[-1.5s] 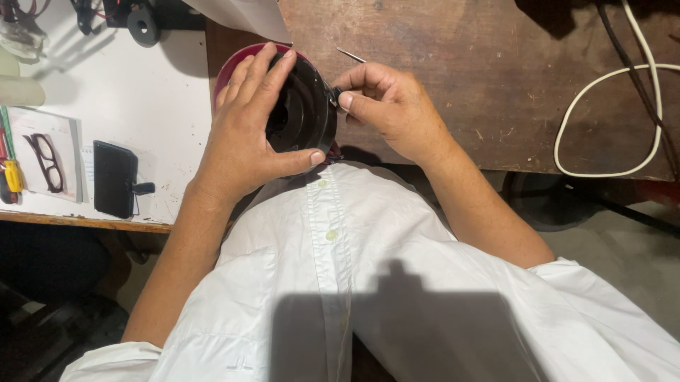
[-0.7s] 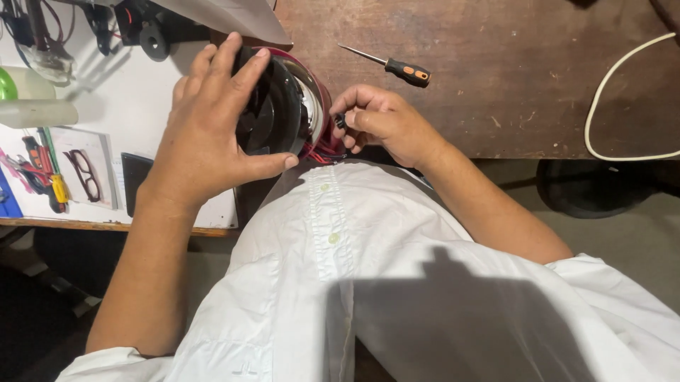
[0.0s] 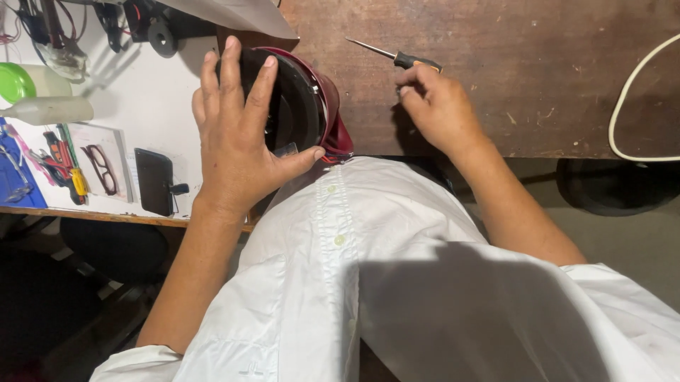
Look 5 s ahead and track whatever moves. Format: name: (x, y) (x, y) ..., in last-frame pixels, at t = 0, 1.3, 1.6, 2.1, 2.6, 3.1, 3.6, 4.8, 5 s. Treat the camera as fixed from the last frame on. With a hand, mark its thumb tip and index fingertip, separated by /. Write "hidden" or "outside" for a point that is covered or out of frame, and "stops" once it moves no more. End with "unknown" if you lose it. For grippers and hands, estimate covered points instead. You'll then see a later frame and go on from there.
red electric kettle: (319, 106) (308, 96) (309, 96) (310, 93) (311, 93) (301, 97) (278, 106) stops
left hand: (326, 150)/(273, 61) (313, 134)/(260, 55) (323, 129)/(268, 55) (328, 131)/(278, 52) (333, 130)/(283, 53) (238, 96)/(200, 61) (231, 92)/(222, 69) (223, 75)/(233, 44) (238, 80)/(245, 45)
right hand: (408, 91)/(401, 85) (321, 174)/(329, 160) (326, 171)/(333, 166) (317, 175)/(330, 173) (325, 174)/(340, 175) (339, 164)/(343, 130) (313, 137)/(320, 60) (289, 67)/(293, 39) (295, 56)/(296, 33)

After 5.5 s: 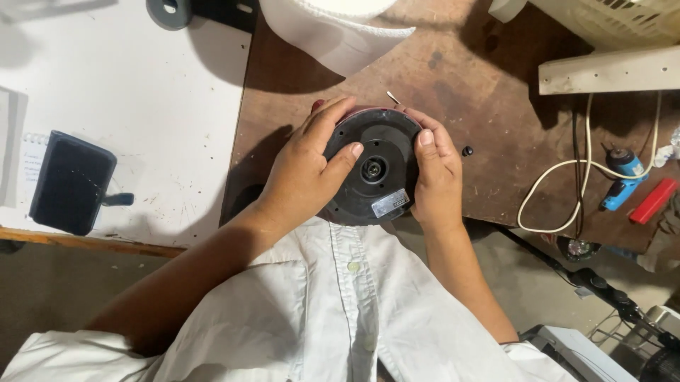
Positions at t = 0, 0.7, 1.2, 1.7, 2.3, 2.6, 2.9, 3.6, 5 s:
red electric kettle: (372, 161) (373, 163) (385, 152) (396, 158) (374, 164) (368, 161) (369, 161) (380, 163) (387, 175)
round black kettle base cover: (372, 168) (383, 170) (408, 166) (427, 173) (402, 175) (398, 176) (394, 173) (392, 170) (395, 178)
left hand: (357, 142)/(352, 96) (354, 141)/(339, 98) (364, 121)/(347, 76) (375, 141)/(349, 105) (363, 182)/(357, 152) (379, 220)/(370, 129) (382, 214)/(381, 116) (382, 207)/(381, 115) (330, 202)/(310, 165)
right hand: (425, 129)/(410, 108) (411, 173)/(409, 134) (381, 198)/(391, 145) (414, 191)/(406, 158) (412, 197)/(406, 167) (412, 197)/(407, 168) (413, 198)/(412, 158) (415, 201)/(413, 140) (431, 186)/(427, 159)

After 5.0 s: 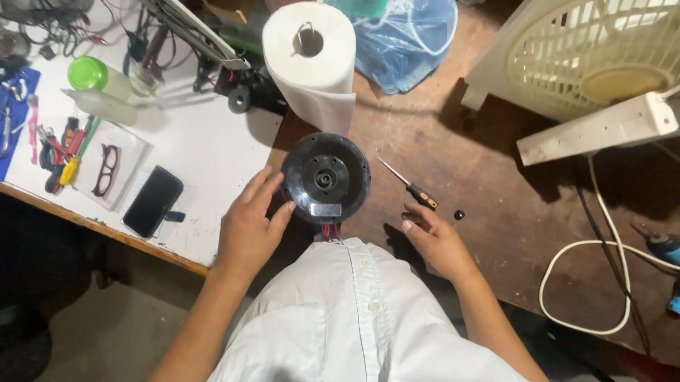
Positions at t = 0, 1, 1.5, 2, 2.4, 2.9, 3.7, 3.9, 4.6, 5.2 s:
red electric kettle: (327, 185) (327, 185) (327, 185) (330, 178) (330, 178) (330, 175) (341, 176) (345, 175) (327, 181) (367, 186)
round black kettle base cover: (326, 178) (326, 178) (326, 178) (326, 173) (325, 172) (327, 171) (344, 164) (351, 162) (308, 159) (323, 167)
left hand: (292, 205)/(281, 175) (320, 82)/(301, 69) (326, 103)/(312, 84) (326, 181)/(296, 142) (285, 154)/(281, 136) (284, 156)/(283, 137) (340, 235)/(321, 241) (345, 228)/(331, 234) (331, 232)/(340, 217) (337, 249)/(346, 233)
right hand: (401, 223)/(405, 205) (435, 254)/(436, 237) (443, 256)/(447, 241) (413, 247)/(411, 229) (363, 243)/(358, 228) (339, 233)/(345, 236) (345, 226)/(348, 220) (351, 223)/(355, 223) (357, 228)/(341, 233) (394, 244)/(386, 235)

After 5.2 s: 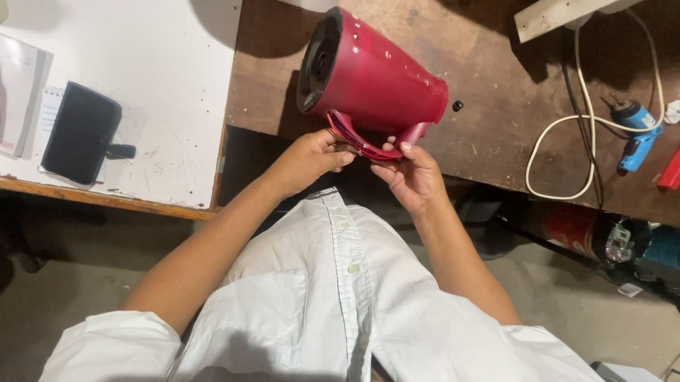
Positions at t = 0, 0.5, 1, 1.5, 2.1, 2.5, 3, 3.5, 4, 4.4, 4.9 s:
red electric kettle: (374, 81) (374, 102) (372, 96) (367, 91) (352, 105) (344, 110) (350, 99) (361, 86) (381, 90) (392, 74) (392, 74)
round black kettle base cover: (320, 62) hidden hidden hidden (298, 117) (298, 118) (298, 109) (351, 82) (379, 88) (392, 71) (392, 71)
black and orange screwdriver: (415, 81) (415, 81) (415, 81) (415, 81) (415, 81) (415, 81) (415, 81) (415, 81) (415, 81) (415, 81) (484, 72)
left hand: (353, 157)/(357, 139) (325, 121)/(312, 91) (322, 145)/(319, 122) (320, 139)/(317, 117) (331, 156)/(307, 117) (332, 158)/(314, 113) (329, 155)/(316, 110) (379, 132)/(380, 104) (407, 141)/(400, 111) (411, 153)/(395, 42) (419, 134)/(406, 29)
right hand: (404, 147)/(392, 139) (415, 150)/(412, 139) (418, 143)/(417, 118) (420, 134)/(417, 114) (406, 147)/(390, 139) (395, 153)/(373, 149) (383, 146)/(372, 143) (375, 142)/(360, 152) (366, 143)/(360, 160) (448, 108)/(446, 101) (486, 91)/(480, 76)

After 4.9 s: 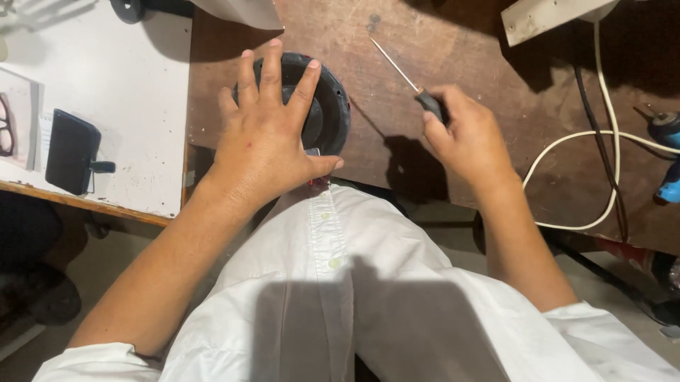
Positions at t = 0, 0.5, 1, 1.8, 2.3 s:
round black kettle base cover: (292, 109) (292, 109) (292, 109) (285, 108) (275, 109)
black and orange screwdriver: (425, 99) (418, 148) (421, 127) (401, 201) (369, 196)
left hand: (341, 169)/(314, 62) (342, 167)/(315, 63) (350, 162)/(326, 64) (327, 116)/(236, 57) (303, 182)/(323, 74)
right hand: (430, 119)/(427, 100) (437, 172)/(430, 133) (443, 147)/(430, 112) (415, 207)/(409, 182) (389, 199)/(385, 174)

